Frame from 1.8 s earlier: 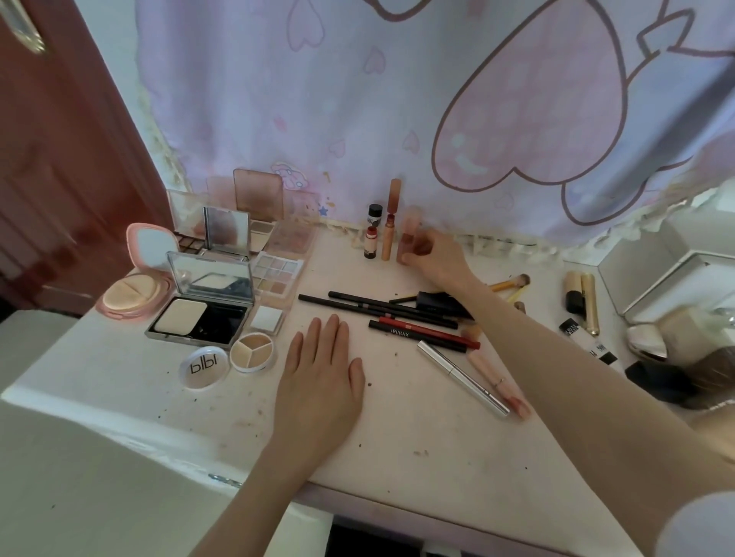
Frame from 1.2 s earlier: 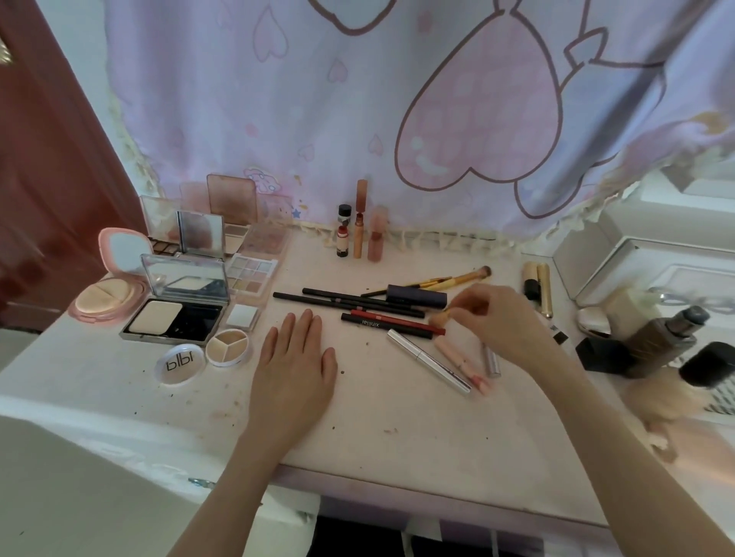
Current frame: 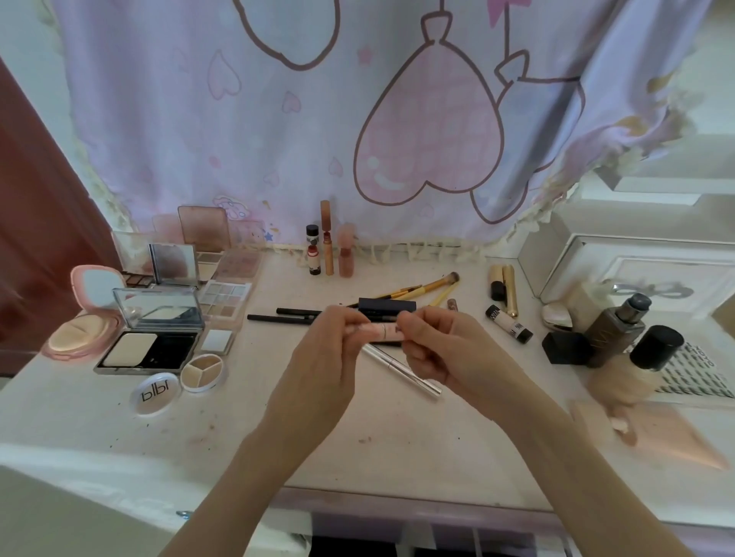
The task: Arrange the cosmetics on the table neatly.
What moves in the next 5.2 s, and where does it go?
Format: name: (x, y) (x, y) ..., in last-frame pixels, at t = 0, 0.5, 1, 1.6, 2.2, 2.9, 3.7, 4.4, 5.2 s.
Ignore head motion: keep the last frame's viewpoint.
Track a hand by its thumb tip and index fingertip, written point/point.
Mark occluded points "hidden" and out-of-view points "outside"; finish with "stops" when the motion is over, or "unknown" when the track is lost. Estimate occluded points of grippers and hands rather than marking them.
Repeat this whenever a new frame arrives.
slim pink lipstick: (402, 333) (410, 322) (415, 334) (404, 361) (404, 364) (376, 381) (291, 365) (268, 361) (276, 360)
peach pink lipstick cap: (370, 332) (372, 324) (380, 332) (384, 356) (372, 356) (301, 372) (270, 367) (261, 345) (264, 347)
left hand: (365, 324)/(370, 332) (374, 331)/(368, 333) (383, 337)/(380, 327) (376, 351)/(371, 358) (367, 342)/(369, 358) (305, 369)/(295, 371) (266, 385)/(266, 367) (260, 370)/(265, 342) (360, 378)/(371, 345)
right hand: (394, 314)/(396, 336) (407, 310)/(406, 323) (415, 315)/(413, 339) (374, 363)/(377, 364) (370, 370)/(379, 359) (369, 371)/(369, 380) (291, 368)/(294, 362) (280, 370)/(267, 348) (406, 373)/(409, 362)

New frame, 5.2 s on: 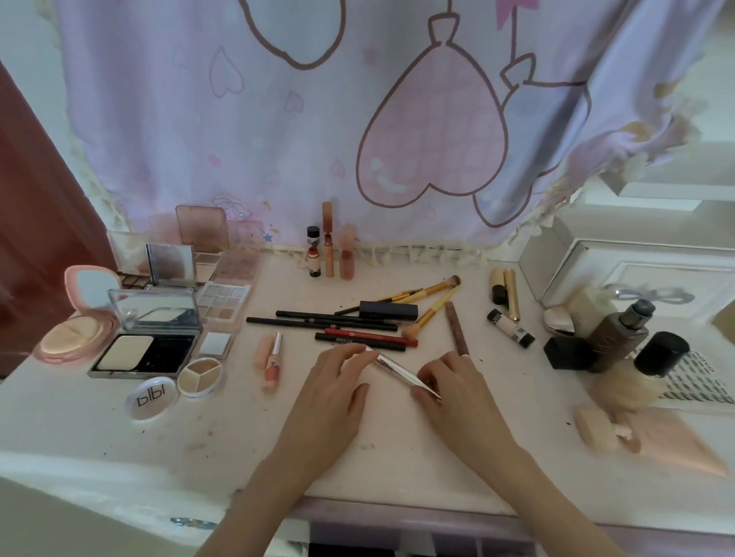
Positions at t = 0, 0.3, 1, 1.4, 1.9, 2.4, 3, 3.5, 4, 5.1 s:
slim silver cosmetic tube: (403, 373) (405, 373) (413, 375) (409, 373) (392, 373) (371, 387) (400, 228) (373, 243) stops
navy lipstick body: (403, 311) (403, 311) (403, 311) (403, 311) (403, 311) (403, 311) (403, 311) (403, 311) (403, 311) (381, 340)
navy lipstick cap: (374, 310) (374, 310) (374, 310) (374, 310) (374, 310) (374, 310) (374, 310) (374, 310) (374, 310) (357, 335)
left hand: (364, 382)/(376, 349) (382, 381)/(386, 367) (361, 362)/(368, 382) (358, 356)/(367, 360) (320, 336)/(325, 362) (329, 336)/(345, 343) (375, 374)/(383, 359) (377, 381)/(382, 366) (376, 380)/(381, 362) (356, 362)/(346, 312)
right hand: (410, 378)/(413, 366) (413, 363)/(413, 373) (424, 356)/(413, 361) (429, 349)/(418, 357) (416, 366)/(410, 359) (376, 388)/(373, 375) (393, 245)/(393, 239) (369, 256)/(370, 253) (370, 264)/(372, 252) (381, 336)/(368, 333)

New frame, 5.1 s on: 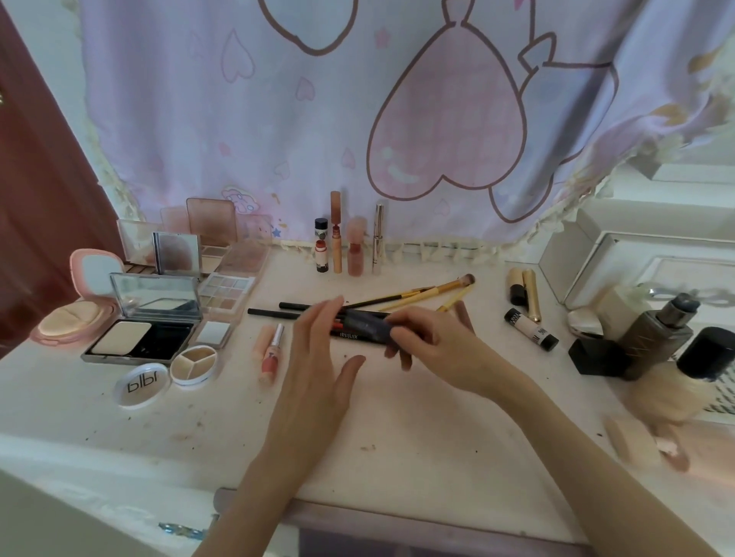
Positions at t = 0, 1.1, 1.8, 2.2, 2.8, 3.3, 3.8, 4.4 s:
navy lipstick body: (385, 332) (408, 371) (317, 373) (307, 365) stops
navy lipstick cap: (358, 324) (334, 358) (292, 364) (289, 358) stops
white lip tint tube with black ends: (531, 330) (531, 330) (531, 330) (531, 330) (531, 330) (516, 320) (428, 357) (412, 382)
left hand: (357, 357)/(347, 300) (343, 371)/(328, 357) (295, 376)/(292, 359) (288, 369)/(292, 357) (346, 376)/(349, 350) (411, 396)/(419, 363) (417, 399)/(412, 328) (391, 368)/(392, 391)
right hand: (385, 329)/(371, 326) (388, 367)/(386, 357) (328, 380)/(320, 347) (315, 374)/(309, 344) (414, 332)/(410, 313) (532, 333)/(535, 318) (432, 345)/(430, 351) (410, 366)/(406, 373)

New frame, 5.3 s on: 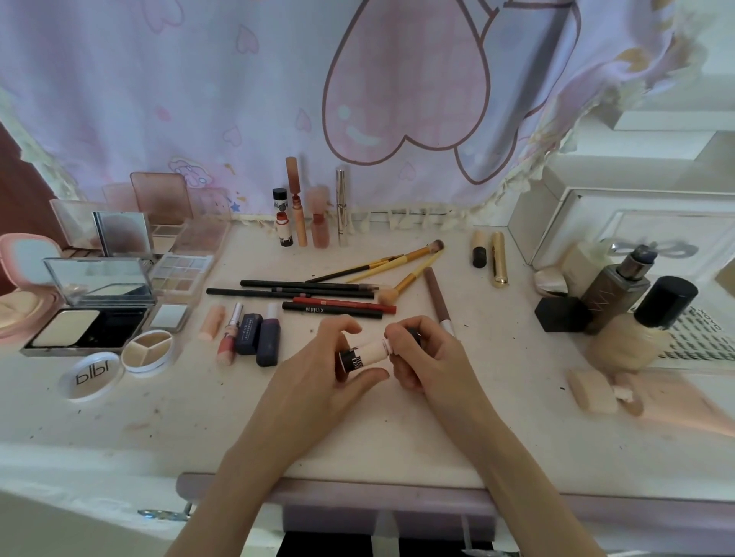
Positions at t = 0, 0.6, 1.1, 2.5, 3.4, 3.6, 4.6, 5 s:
white lip tint tube with black ends: (377, 350) (376, 339) (385, 324) (359, 222) stops
beige concealer tube with black cap: (479, 249) (479, 249) (479, 249) (461, 229) (478, 238) (443, 243) (353, 329) (355, 332)
left hand: (385, 384)/(361, 342) (367, 359)/(370, 335) (371, 353)/(366, 347) (367, 359)/(378, 317) (369, 359)/(381, 319) (369, 354)/(373, 305) (364, 345)/(351, 327) (368, 348)/(350, 335)
right hand: (385, 326)/(382, 340) (403, 320)/(390, 309) (373, 335)/(376, 319) (456, 231)/(460, 227) (481, 234)/(483, 231) (472, 234)/(464, 238) (380, 301)/(372, 314) (388, 310)/(371, 294)

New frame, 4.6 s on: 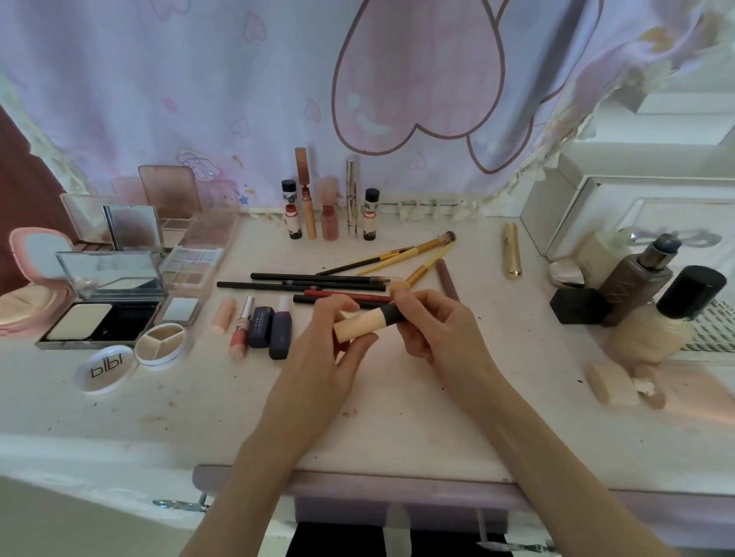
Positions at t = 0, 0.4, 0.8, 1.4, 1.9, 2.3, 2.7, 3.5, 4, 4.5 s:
beige concealer tube with black cap: (369, 322) (370, 325) (374, 323) (380, 298) (398, 279) (397, 206) (383, 213) stops
gold mascara tube: (512, 250) (512, 250) (512, 250) (512, 250) (512, 250) (512, 250) (512, 250) (499, 230) (490, 217) (387, 309)
left hand: (378, 338)/(365, 320) (382, 340)/(364, 327) (368, 329)/(363, 342) (356, 324)/(363, 308) (364, 332)/(357, 311) (376, 345)/(382, 309) (375, 344)/(382, 301) (376, 344)/(384, 303) (375, 343)/(386, 304) (376, 332)/(368, 311)
right hand: (394, 293)/(386, 307) (402, 302)/(385, 286) (399, 297)/(392, 283) (382, 309)/(380, 291) (392, 288)/(392, 275) (397, 212)/(399, 207) (389, 218)/(393, 211) (500, 245)/(513, 235) (501, 219)/(501, 224) (389, 271)/(390, 302)

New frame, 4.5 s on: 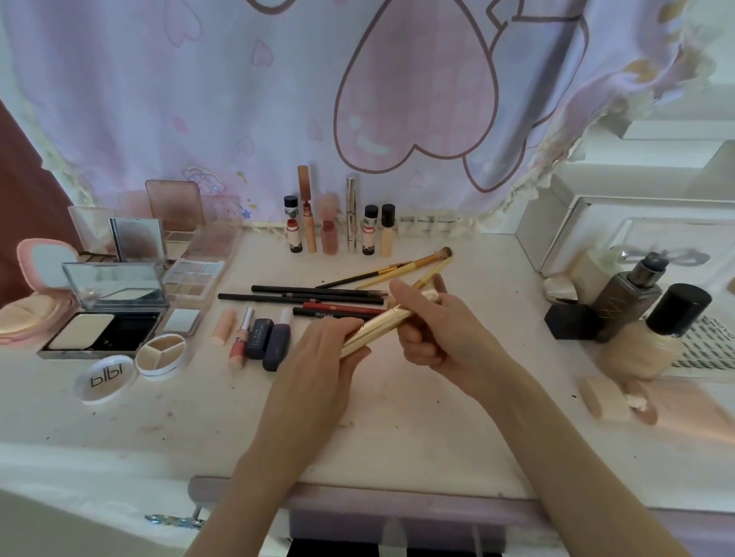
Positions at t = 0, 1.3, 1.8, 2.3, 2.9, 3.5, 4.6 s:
gold mascara tube: (385, 323) (381, 336) (386, 337) (382, 335) (388, 334) (371, 305) (309, 355)
left hand: (373, 345)/(366, 324) (370, 364)/(357, 370) (377, 366)/(359, 373) (373, 362)/(356, 371) (374, 364)/(357, 371) (359, 345)/(368, 345) (292, 393)/(295, 393)
right hand: (387, 285)/(387, 316) (387, 304)/(386, 315) (389, 297)/(394, 316) (394, 306)/(396, 310) (397, 299)/(394, 310) (379, 339)/(369, 340) (304, 360)/(316, 372)

